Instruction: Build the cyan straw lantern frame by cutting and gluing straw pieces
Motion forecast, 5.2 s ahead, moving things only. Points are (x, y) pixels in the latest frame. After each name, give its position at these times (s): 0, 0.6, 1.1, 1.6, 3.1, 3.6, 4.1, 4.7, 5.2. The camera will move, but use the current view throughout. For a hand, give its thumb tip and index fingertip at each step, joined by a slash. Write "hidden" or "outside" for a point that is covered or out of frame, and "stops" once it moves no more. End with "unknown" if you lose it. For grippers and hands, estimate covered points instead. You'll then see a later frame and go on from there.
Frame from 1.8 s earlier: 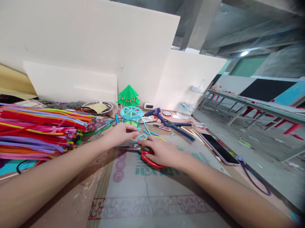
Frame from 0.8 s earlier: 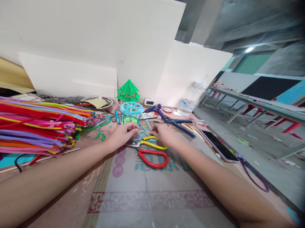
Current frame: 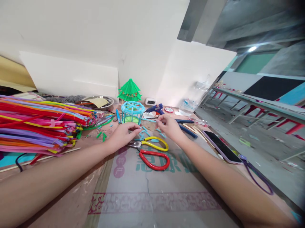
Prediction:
short cyan straw piece: (141, 128) (141, 128) (141, 129) (144, 134) (144, 132) stops
left hand: (141, 130)/(141, 132) (142, 131)/(141, 131) (142, 131)/(141, 132) (146, 134)/(145, 137) (146, 135)/(144, 138) (146, 136)/(143, 142) (145, 136)/(143, 142) (146, 137)/(143, 143) (146, 138)/(145, 140)
right hand: (156, 123)/(156, 123) (156, 120)/(155, 124) (154, 130)/(156, 133) (147, 130)/(149, 132) (146, 129)/(148, 134) (145, 131)/(150, 134) stops

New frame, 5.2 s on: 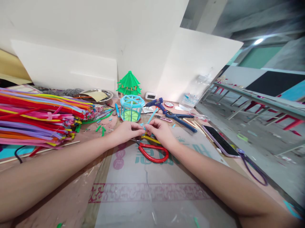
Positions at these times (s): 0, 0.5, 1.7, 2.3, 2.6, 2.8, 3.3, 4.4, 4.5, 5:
scissors with red and yellow handles: (145, 144) (145, 144) (143, 142) (161, 123) (165, 117) (159, 120) (158, 123) (158, 123) (158, 123) (144, 143)
long cyan straw: (151, 118) (148, 116) (143, 95) (144, 80) (140, 84) (145, 93) (148, 99) hidden hidden hidden
short cyan straw piece: (142, 125) (143, 125) (139, 110) (136, 102) (134, 102) (137, 107) (138, 111) (136, 113) (137, 112) (137, 120)
left hand: (146, 132)/(145, 134) (145, 130)/(144, 133) (142, 113)/(140, 113) (138, 104)/(137, 110) (135, 103)/(135, 107) (138, 110)/(137, 113) (138, 116)/(140, 119) (137, 117)/(136, 121) (137, 115)/(136, 119) (137, 122)/(136, 123)
right hand: (145, 125)/(149, 129) (144, 126)/(145, 128) (157, 148)/(141, 135) (155, 129)/(151, 119) (160, 122)/(156, 117) (156, 127)/(153, 121) (155, 129)/(150, 124) (154, 127)/(153, 127) (154, 127)/(154, 127) (147, 148)/(138, 137)

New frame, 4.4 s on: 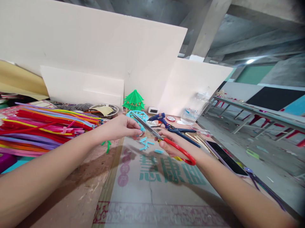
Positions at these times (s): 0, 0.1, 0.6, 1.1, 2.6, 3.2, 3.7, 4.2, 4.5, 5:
scissors with red and yellow handles: (162, 139) (162, 139) (148, 158) (147, 159) stops
short cyan straw piece: (142, 129) (142, 128) (142, 135) (143, 133) (149, 141) stops
left hand: (143, 133)/(141, 137) (143, 131)/(141, 134) (142, 137)/(140, 137) (144, 137)/(140, 140) (150, 144)/(149, 146) (151, 145)/(149, 147) (151, 147)/(150, 148) stops
right hand: (159, 143)/(157, 142) (158, 143)/(157, 143) (151, 164)/(142, 151) (150, 157)/(147, 152) (150, 143)/(151, 143) (151, 142)/(154, 142) (151, 142)/(154, 143) (150, 143)/(151, 142) stops

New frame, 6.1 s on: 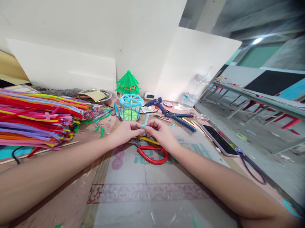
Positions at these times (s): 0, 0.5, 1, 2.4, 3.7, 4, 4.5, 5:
scissors with red and yellow handles: (144, 145) (142, 143) (151, 131) (157, 126) (143, 143) (142, 145) stops
long cyan straw: (146, 122) (142, 108) (143, 93) (141, 106) hidden hidden hidden hidden
short cyan straw piece: (143, 127) (140, 116) (137, 104) (134, 113) (123, 103) (123, 115) (129, 122) (124, 132)
left hand: (145, 132)/(144, 133) (144, 118)/(140, 120) (140, 108)/(136, 109) (135, 117)/(135, 120) (124, 108)/(122, 111) (121, 120)/(121, 120) (130, 125)/(130, 125) (120, 132)/(122, 133)
right hand: (144, 127)/(148, 127) (155, 150)/(142, 139) (146, 137)/(142, 127) (151, 129)/(146, 127) (147, 150)/(137, 138) (145, 144)/(141, 139) (143, 129)/(139, 124) (136, 123)/(134, 120)

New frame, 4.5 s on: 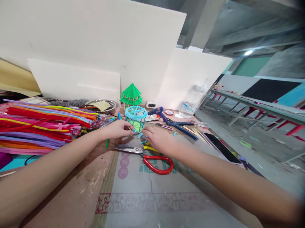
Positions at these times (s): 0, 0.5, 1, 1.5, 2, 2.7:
short cyan straw piece: (133, 131) (129, 140) hidden hidden hidden hidden
left hand: (134, 134)/(134, 134) (125, 140)/(127, 142) (126, 143)/(129, 144) (125, 142)/(127, 144) (118, 126)/(118, 128) (124, 123)/(123, 124)
right hand: (147, 137)/(142, 133) (140, 132)/(138, 129) (141, 130)/(141, 132) (134, 136)/(133, 133) (137, 141)/(130, 135) (129, 135)/(130, 133)

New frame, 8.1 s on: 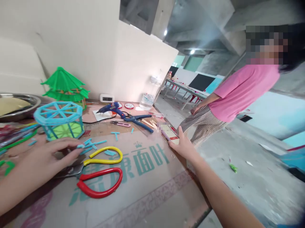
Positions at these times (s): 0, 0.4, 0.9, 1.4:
short cyan straw piece: (81, 146) (72, 138) (41, 125) (65, 132)
smartphone with purple lanyard: (170, 133) (157, 134) (159, 147) (159, 147)
left hand: (78, 150)/(80, 148) (76, 141)/(77, 143) (41, 129)/(48, 130) (68, 139)/(70, 141)
right hand: (169, 140)/(179, 126) (154, 136)/(156, 121) (72, 152)/(71, 148) (85, 135)/(87, 134)

